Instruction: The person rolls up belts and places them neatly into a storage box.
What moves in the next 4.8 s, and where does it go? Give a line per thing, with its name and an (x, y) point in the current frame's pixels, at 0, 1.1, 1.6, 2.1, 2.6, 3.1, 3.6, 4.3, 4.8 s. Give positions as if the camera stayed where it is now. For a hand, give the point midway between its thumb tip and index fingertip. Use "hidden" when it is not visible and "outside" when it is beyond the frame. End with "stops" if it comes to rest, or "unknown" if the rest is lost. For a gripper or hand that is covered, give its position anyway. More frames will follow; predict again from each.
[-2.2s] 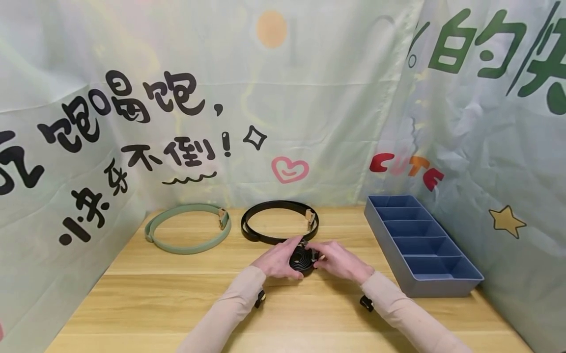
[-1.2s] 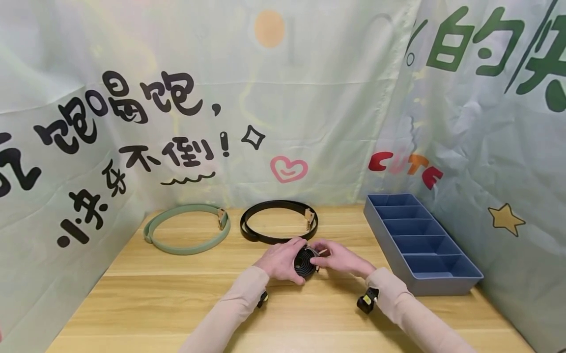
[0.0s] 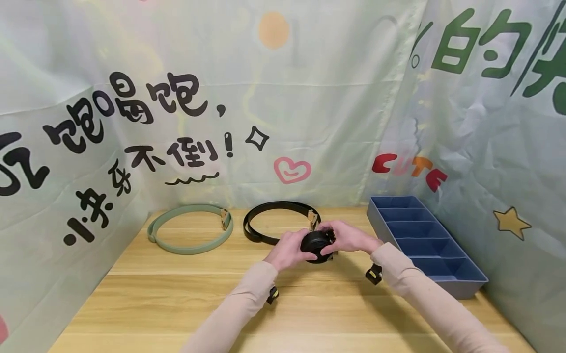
black belt with silver buckle: (317, 246) (366, 222) (401, 209) (408, 223) (405, 230) stops
left hand: (321, 248) (361, 242) (397, 270) (411, 279) (411, 280) (410, 283) (380, 270) (317, 257) (271, 245)
right hand: (321, 246) (373, 224) (409, 213) (420, 225) (416, 225) unknown

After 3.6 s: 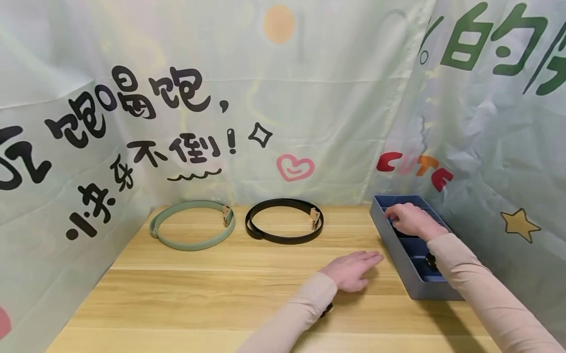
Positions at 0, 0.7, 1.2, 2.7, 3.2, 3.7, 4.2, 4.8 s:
black belt with gold buckle: (284, 221) (284, 221) (284, 222) (298, 232) stops
left hand: (383, 270) (319, 256) (273, 243) (289, 265) (296, 270) stops
right hand: (396, 221) (337, 243) (308, 242) (296, 265) (303, 266) stops

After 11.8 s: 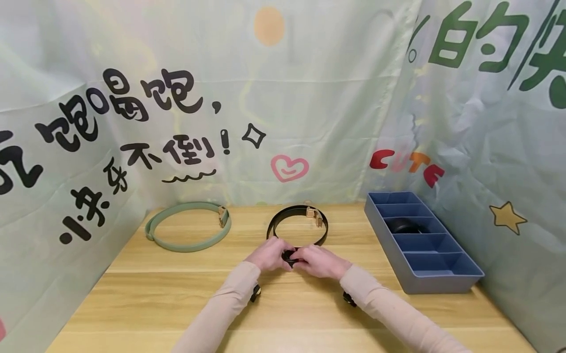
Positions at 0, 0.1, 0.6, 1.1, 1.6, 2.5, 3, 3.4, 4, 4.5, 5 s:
left hand: (298, 266) (298, 266) (297, 264) (290, 264) (286, 265) (291, 265) (296, 263) stops
right hand: (297, 266) (296, 267) (298, 261) (322, 247) (335, 240) (303, 253) (294, 265) stops

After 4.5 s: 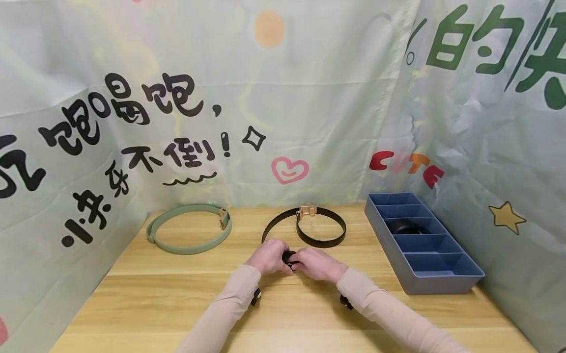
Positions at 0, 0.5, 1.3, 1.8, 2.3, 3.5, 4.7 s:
right hand: (296, 269) (296, 269) (299, 269) (300, 270) (299, 272) (306, 250) (332, 234)

